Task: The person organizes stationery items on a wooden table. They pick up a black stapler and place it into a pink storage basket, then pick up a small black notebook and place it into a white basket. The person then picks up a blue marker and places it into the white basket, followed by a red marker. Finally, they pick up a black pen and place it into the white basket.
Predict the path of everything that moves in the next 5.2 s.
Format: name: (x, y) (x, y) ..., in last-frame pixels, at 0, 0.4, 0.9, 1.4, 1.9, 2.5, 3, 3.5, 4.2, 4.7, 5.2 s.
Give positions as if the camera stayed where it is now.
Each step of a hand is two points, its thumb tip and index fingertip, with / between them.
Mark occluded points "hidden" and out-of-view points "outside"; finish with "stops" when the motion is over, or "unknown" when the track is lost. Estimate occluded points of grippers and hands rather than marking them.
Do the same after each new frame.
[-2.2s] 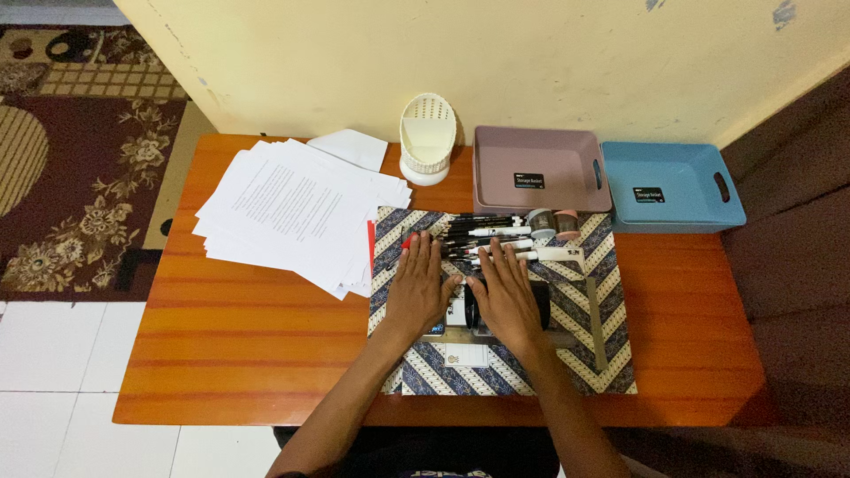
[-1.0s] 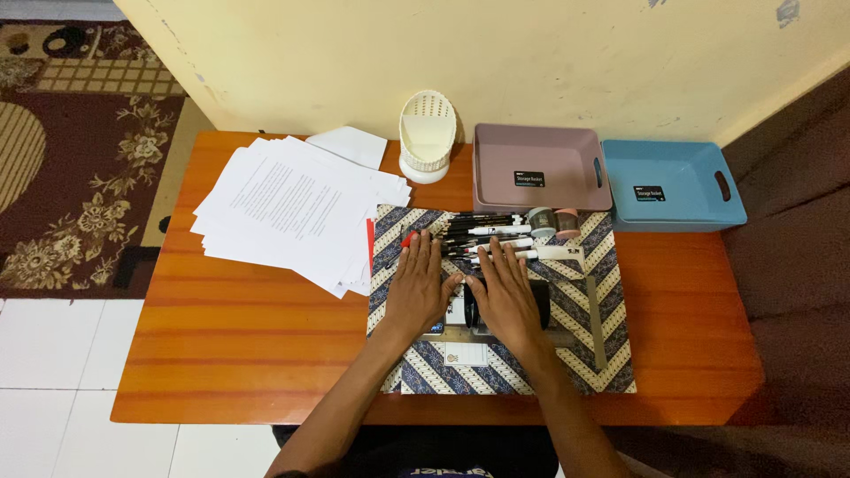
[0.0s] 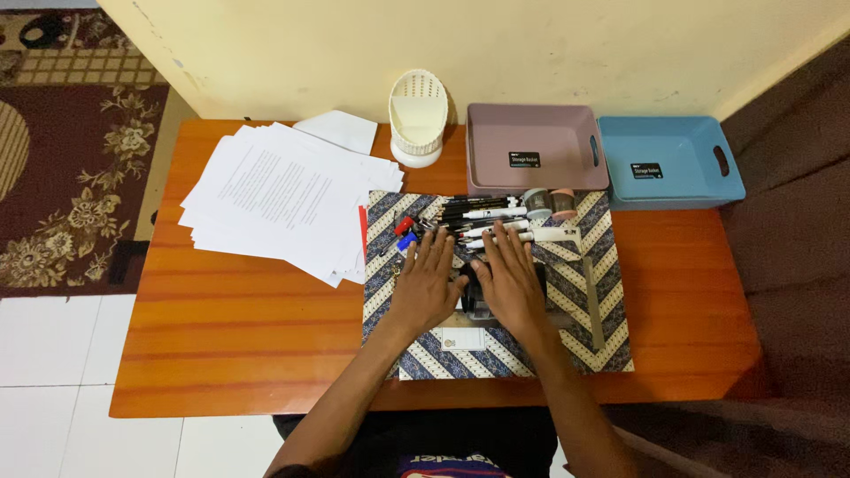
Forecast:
black plastic pen holder: (502, 289) (502, 289) (497, 292) (492, 291) (458, 270) (447, 276) stops
left hand: (463, 276)/(447, 237) (497, 321)/(471, 249) (485, 327)/(479, 259) (485, 322)/(479, 263) (452, 300)/(443, 241) (440, 305)/(430, 246) (435, 295)/(431, 245) (442, 303)/(432, 244) (458, 320)/(431, 229) (492, 311)/(459, 246) (464, 300)/(431, 243)
right hand: (475, 263)/(486, 232) (497, 267)/(502, 241) (493, 273)/(501, 249) (490, 272)/(499, 262) (456, 245)/(463, 242) (445, 254)/(450, 238) (416, 295)/(438, 244) (452, 288)/(477, 242) (459, 282)/(479, 241) (465, 278)/(479, 242) (457, 280)/(481, 241)

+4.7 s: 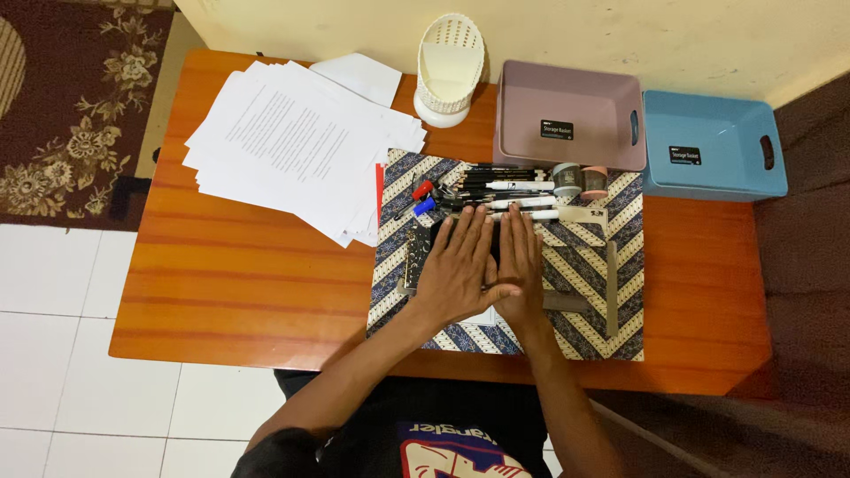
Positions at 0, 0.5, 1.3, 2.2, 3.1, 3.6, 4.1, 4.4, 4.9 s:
left hand: (516, 290)/(487, 218) (487, 276)/(457, 212) (456, 243)/(453, 211) (480, 276)/(454, 207) (476, 279)/(455, 209) (478, 280)/(455, 207) (484, 297)/(483, 220) (482, 284)/(475, 219) (452, 242)/(424, 208)
right hand: (489, 251)/(508, 215) (480, 253)/(509, 213) (506, 241)/(512, 219) (497, 263)/(505, 238) (481, 259)/(502, 222) (471, 283)/(502, 223) (474, 275)/(503, 221) (473, 275)/(500, 222) (491, 257)/(513, 218)

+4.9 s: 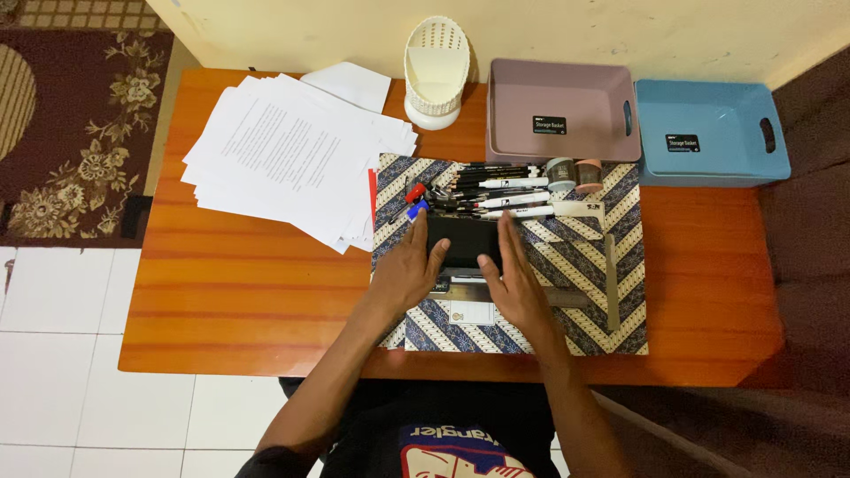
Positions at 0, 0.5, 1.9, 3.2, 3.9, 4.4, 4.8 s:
left hand: (444, 243)/(417, 210) (449, 255)/(425, 206) (447, 273)/(435, 215) (462, 260)/(432, 215) (450, 258)/(431, 212) (442, 259)/(434, 225) (458, 274)/(437, 210)
right hand: (484, 255)/(506, 216) (483, 252)/(512, 212) (468, 279)/(471, 228) (476, 277)/(499, 226) (472, 277)/(510, 216) (469, 275)/(501, 230) (469, 280)/(500, 235)

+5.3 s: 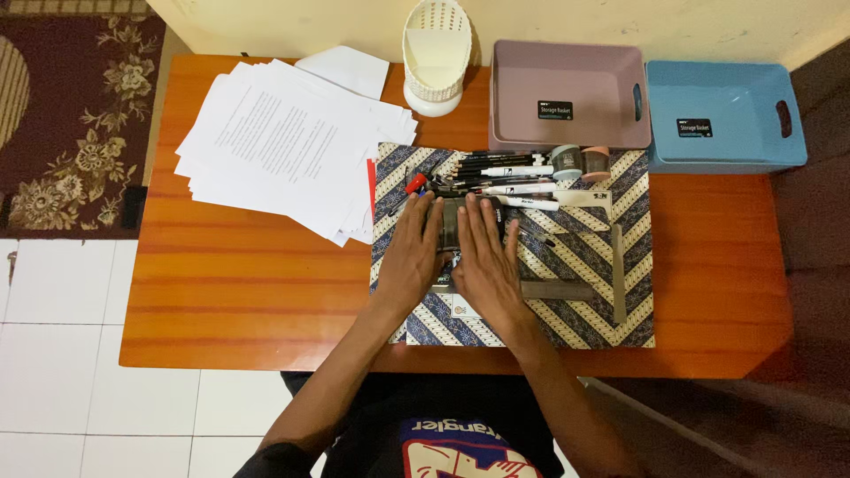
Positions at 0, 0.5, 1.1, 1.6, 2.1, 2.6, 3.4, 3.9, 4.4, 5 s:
left hand: (448, 257)/(439, 200) (447, 258)/(439, 199) (475, 254)/(475, 206) (451, 267)/(438, 197) (425, 243)/(439, 193) (462, 247)/(442, 196) (451, 256)/(447, 188) (451, 257)/(445, 191) (487, 238)/(475, 188) (460, 266)/(403, 184)
right hand: (470, 263)/(467, 207) (476, 258)/(507, 196) (479, 258)/(490, 201) (469, 263)/(494, 203) (440, 286)/(464, 240) (450, 267)/(474, 212) (442, 274)/(468, 188) (463, 272)/(488, 190) (470, 260)/(478, 195) (469, 265)/(483, 193)

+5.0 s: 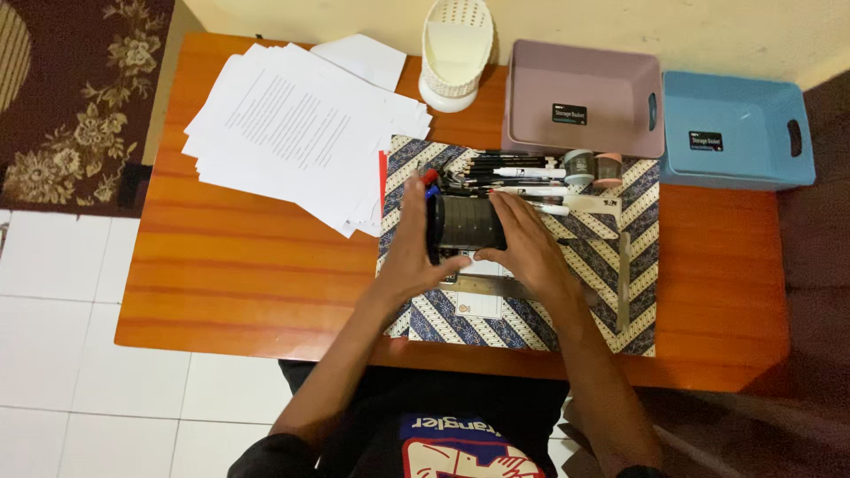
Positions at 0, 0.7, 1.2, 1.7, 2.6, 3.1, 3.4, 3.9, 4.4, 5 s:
black plastic pen holder: (469, 223) (477, 226) (485, 225) (473, 212) (556, 155) (581, 41) (566, 43) (555, 48) stops
left hand: (471, 264)/(418, 179) (473, 270)/(470, 187) (468, 262)/(474, 195) (479, 255)/(447, 180) (551, 196)/(539, 114) (565, 87)/(548, 2) (527, 64)/(543, 24) (520, 61)/(528, 31) (527, 51)/(527, 26) (521, 69)/(521, 22)
right hand: (477, 264)/(496, 193) (477, 263)/(517, 179) (482, 249)/(499, 208) (478, 237)/(483, 215) (532, 197)/(596, 120) (562, 70)/(618, 5) (548, 63)/(606, 8) (538, 66)/(586, 21) (522, 82)/(592, 31) (527, 92)/(595, 27)

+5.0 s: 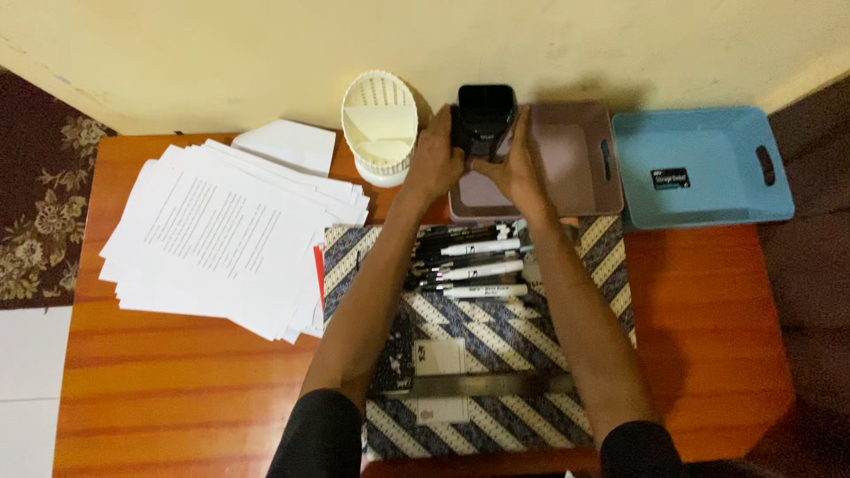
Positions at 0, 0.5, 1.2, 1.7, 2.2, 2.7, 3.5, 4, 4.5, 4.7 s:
black plastic pen holder: (483, 123) (478, 158) stops
small black space-patterned notebook: (389, 355) (389, 355) (388, 348) (397, 344) (414, 337) (423, 341) (448, 347) (446, 346) (437, 342) (437, 341)
left hand: (455, 146)/(448, 98) (380, 312)/(389, 278) (373, 370)/(345, 332) (376, 355)/(384, 344) (393, 349)/(395, 355) (401, 350)/(409, 344) (462, 406)/(442, 342) (423, 364)/(402, 318) (418, 355)/(399, 312) (417, 357)/(398, 313)
right hand: (467, 163)/(529, 96) (484, 340)/(487, 308) (402, 393)/(412, 361) (400, 399)/(420, 354) (389, 405)/(407, 338) (413, 403)/(437, 345) (464, 341)/(449, 324) (467, 339)/(452, 321) (416, 396)/(431, 342) (426, 396)/(450, 339)

